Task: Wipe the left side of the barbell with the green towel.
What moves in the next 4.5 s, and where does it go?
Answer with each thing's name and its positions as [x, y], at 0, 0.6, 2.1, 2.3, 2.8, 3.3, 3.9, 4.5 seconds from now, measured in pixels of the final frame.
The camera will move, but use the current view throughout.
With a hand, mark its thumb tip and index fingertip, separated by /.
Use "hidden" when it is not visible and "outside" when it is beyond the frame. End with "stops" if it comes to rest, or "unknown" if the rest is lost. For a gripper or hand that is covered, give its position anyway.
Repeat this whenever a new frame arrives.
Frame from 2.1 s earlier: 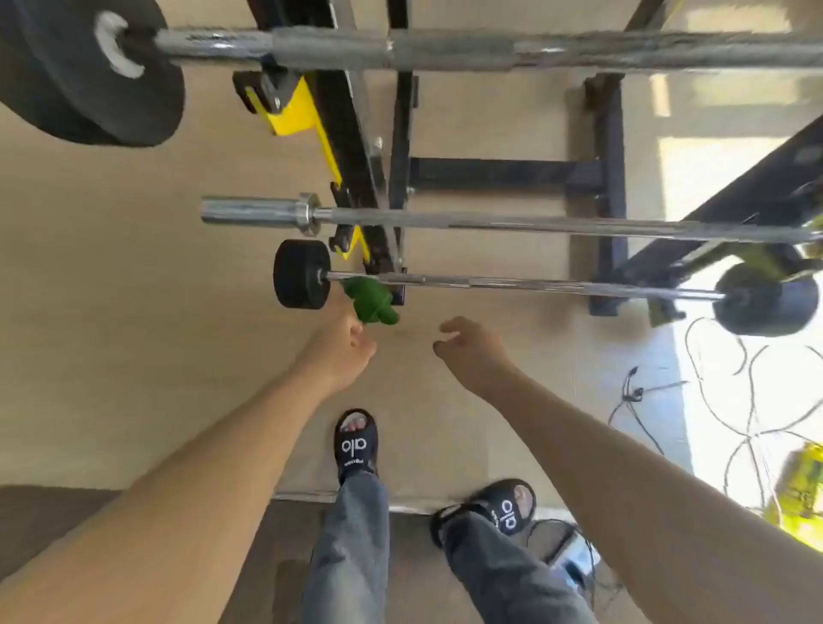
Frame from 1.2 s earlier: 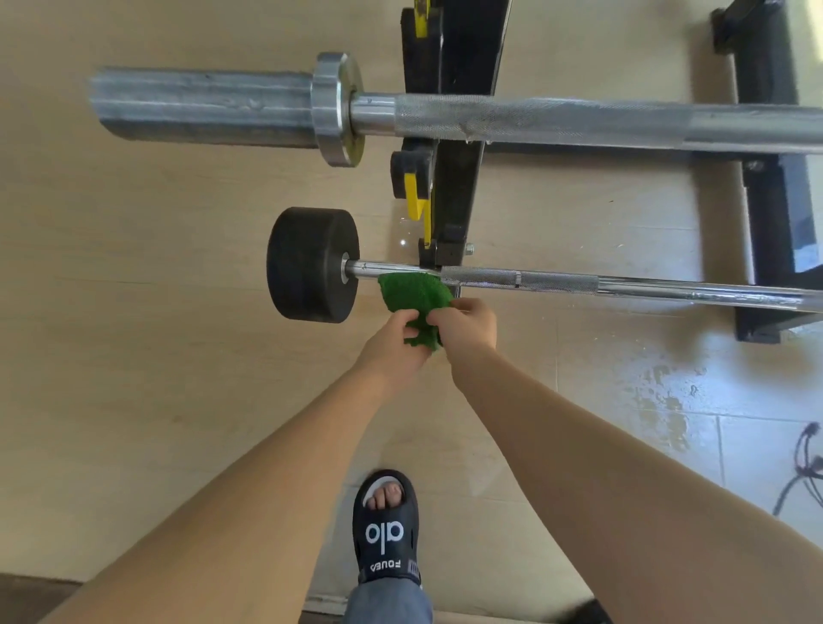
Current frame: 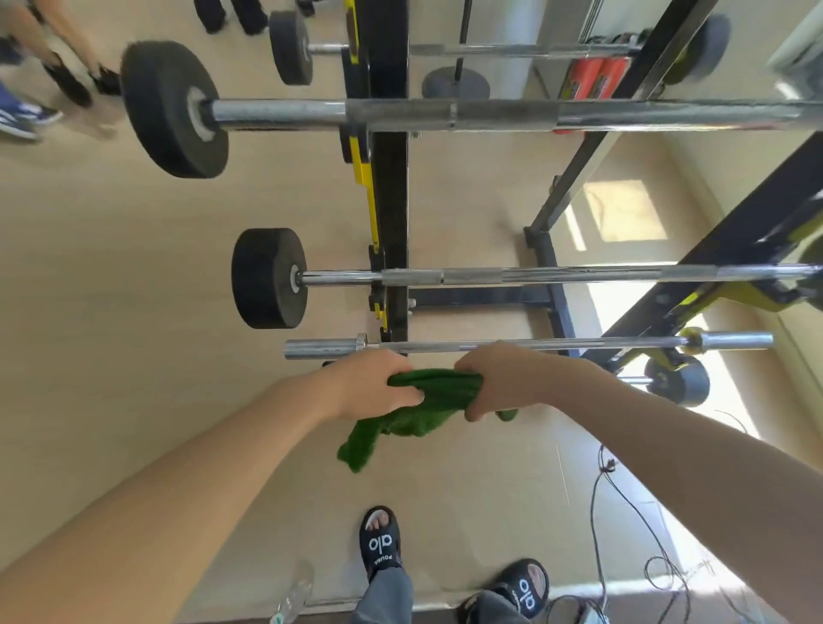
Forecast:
green towel: [414, 404] [449, 364] [430, 273] [488, 178] [443, 142] [472, 174] [471, 180] [463, 184]
left hand: [427, 390]/[414, 402] [403, 352]/[389, 372] [391, 224]/[408, 215] [438, 73]/[456, 50] [423, 61]/[409, 70] [427, 69]/[413, 87] [428, 61]/[414, 85] [428, 61]/[412, 83]
right hand: [466, 415]/[465, 394] [451, 351]/[460, 364] [456, 210]/[463, 232] [525, 52]/[522, 96] [460, 109]/[469, 99] [463, 84]/[472, 117] [447, 94]/[454, 127] [440, 82]/[439, 118]

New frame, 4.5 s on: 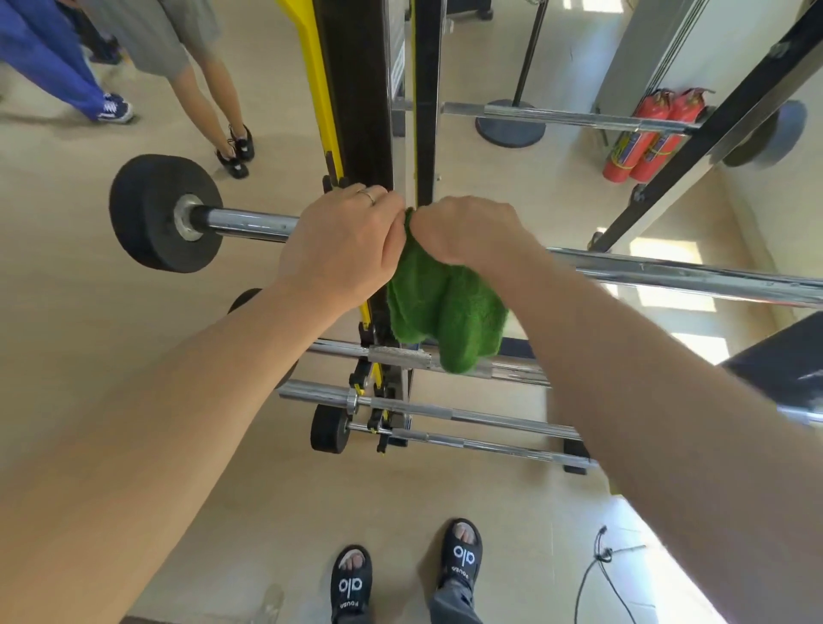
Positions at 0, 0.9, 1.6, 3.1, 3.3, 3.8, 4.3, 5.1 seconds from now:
green towel: [446, 299] [421, 294] [432, 261] [485, 298] [403, 294] [463, 315] [474, 288] [461, 281]
left hand: [404, 204]/[395, 211] [390, 192]/[385, 207] [376, 185]/[374, 206] [347, 178]/[354, 205] [342, 178]/[351, 206] [341, 177]/[350, 203] [335, 177]/[347, 203] [332, 176]/[343, 203]
right hand: [427, 207]/[427, 235] [428, 216]/[442, 237] [460, 252]/[472, 235] [473, 235]/[494, 242] [387, 234]/[409, 237] [413, 268]/[376, 229] [482, 273]/[459, 248] [505, 281]/[456, 254]

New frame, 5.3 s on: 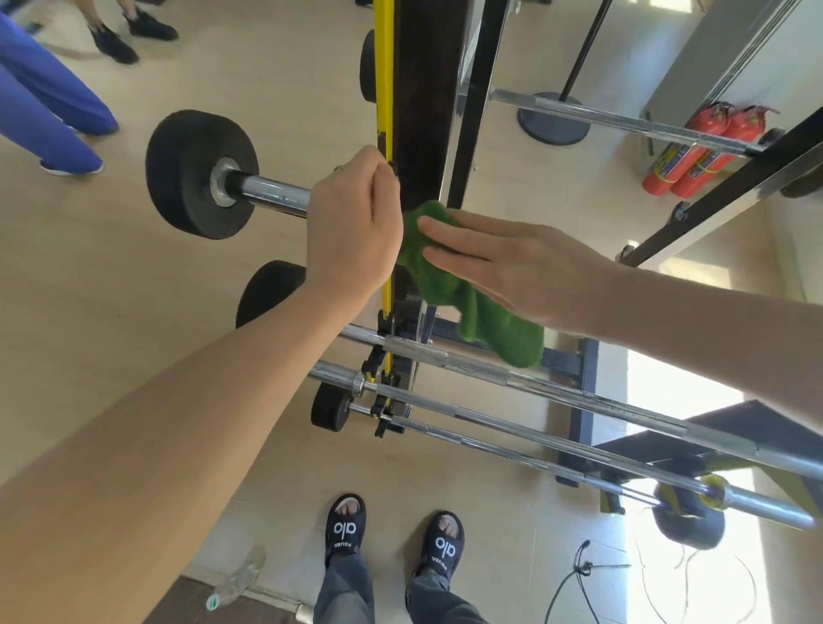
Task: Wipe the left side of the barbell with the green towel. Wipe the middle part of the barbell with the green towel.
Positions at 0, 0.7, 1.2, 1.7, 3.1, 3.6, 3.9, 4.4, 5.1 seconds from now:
green towel: [463, 291] [454, 293] [490, 289] [551, 303] [353, 233] [283, 199] [335, 238] [330, 218] [305, 224]
left hand: [383, 160]/[389, 189] [384, 164]/[390, 194] [385, 164]/[391, 193] [388, 163]/[391, 193] [268, 103]/[283, 134] [210, 70]/[232, 132] [203, 67]/[235, 132] [198, 69]/[237, 136] [193, 65]/[238, 130]
right hand: [484, 274]/[429, 242] [435, 263]/[393, 233] [494, 277]/[447, 243] [589, 313]/[550, 278] [360, 195]/[340, 164] [291, 182]/[300, 182] [305, 170]/[313, 202] [281, 126]/[285, 143] [272, 182]/[279, 209]

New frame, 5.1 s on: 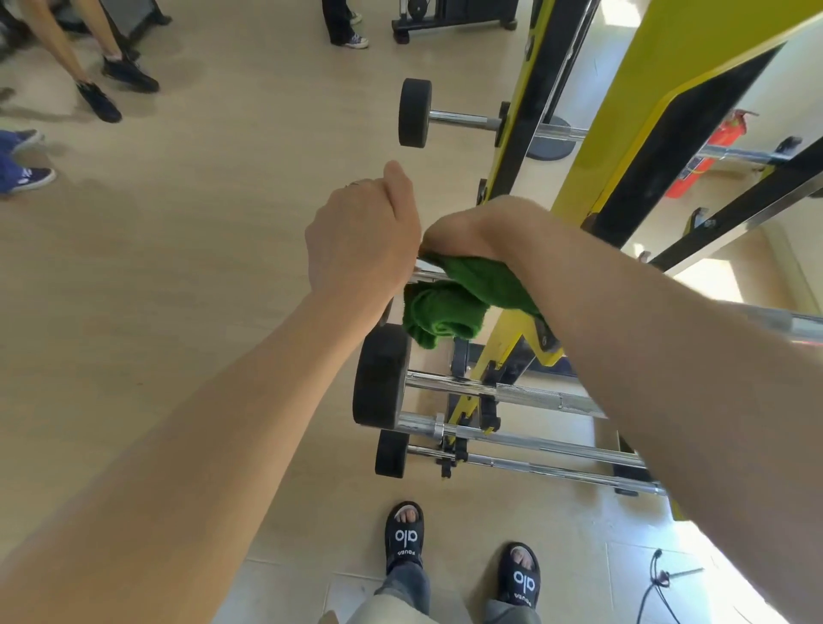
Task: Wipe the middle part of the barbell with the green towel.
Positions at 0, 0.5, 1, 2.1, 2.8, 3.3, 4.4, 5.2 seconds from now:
green towel: [463, 296] [406, 266] [409, 328] [469, 299] [403, 315] [424, 309] [641, 307] [632, 310]
left hand: [387, 162]/[401, 214] [365, 160]/[408, 202] [374, 163]/[402, 212] [384, 169]/[397, 216] [386, 170]/[397, 212] [382, 165]/[403, 213] [639, 281]/[622, 255] [729, 298]/[691, 288]
right hand: [425, 258]/[432, 283] [427, 331]/[421, 245] [414, 313]/[404, 313] [497, 297]/[501, 270] [445, 281]/[432, 256] [401, 315]/[399, 303] [632, 329]/[626, 284] [737, 333]/[751, 323]

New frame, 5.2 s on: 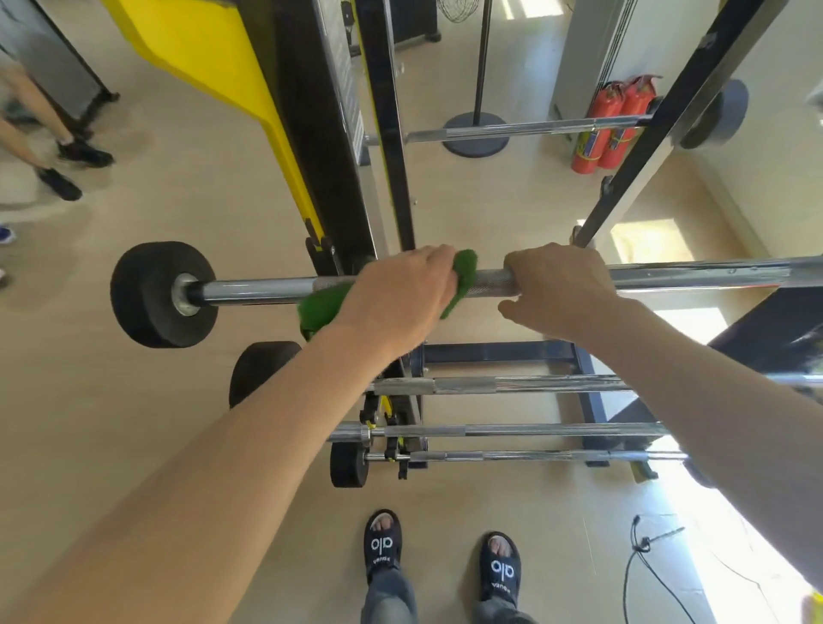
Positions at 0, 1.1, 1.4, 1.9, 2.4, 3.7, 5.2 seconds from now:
green towel: [386, 293] [575, 276] [525, 295] [542, 309] [616, 269] outside outside
left hand: [457, 268]/[442, 264] [575, 262]/[549, 270] [526, 258]/[499, 276] [575, 259]/[566, 288] [622, 271]/[584, 269] outside outside/[820, 255]
right hand: [507, 295]/[517, 284] [621, 282]/[626, 282] [622, 281]/[611, 270] [625, 282]/[621, 281] [755, 305]/[715, 223] outside outside

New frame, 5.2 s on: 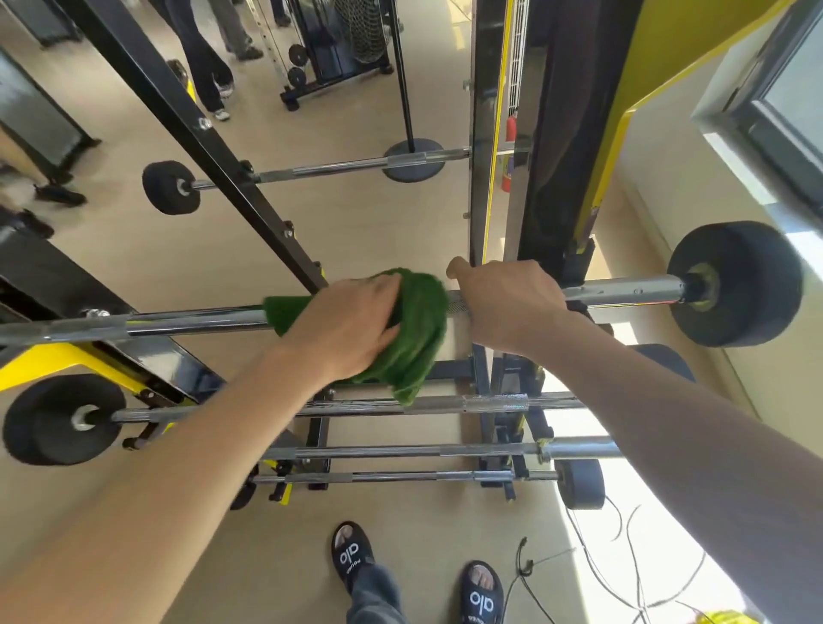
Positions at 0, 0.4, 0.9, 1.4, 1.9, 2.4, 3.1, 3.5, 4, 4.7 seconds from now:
green towel: [401, 329] [391, 326] [435, 328] [430, 331] [378, 348] [382, 343] [490, 347] [485, 339] [525, 327] [546, 291]
left hand: [413, 312]/[398, 293] [366, 317]/[343, 301] [467, 309]/[431, 295] [459, 301]/[427, 298] [429, 272]/[410, 299] [412, 268]/[389, 303] [522, 270]/[502, 291] [497, 266]/[469, 290] [531, 277]/[493, 295] [568, 263]/[530, 278]
right hand: [471, 307]/[457, 269] [486, 307]/[460, 261] [469, 305]/[458, 266] [472, 304]/[458, 264] [474, 308]/[455, 269] [473, 311]/[451, 266] [638, 249]/[636, 275] [712, 212]/[707, 250] [749, 214]/[727, 244] [762, 221]/[741, 236]

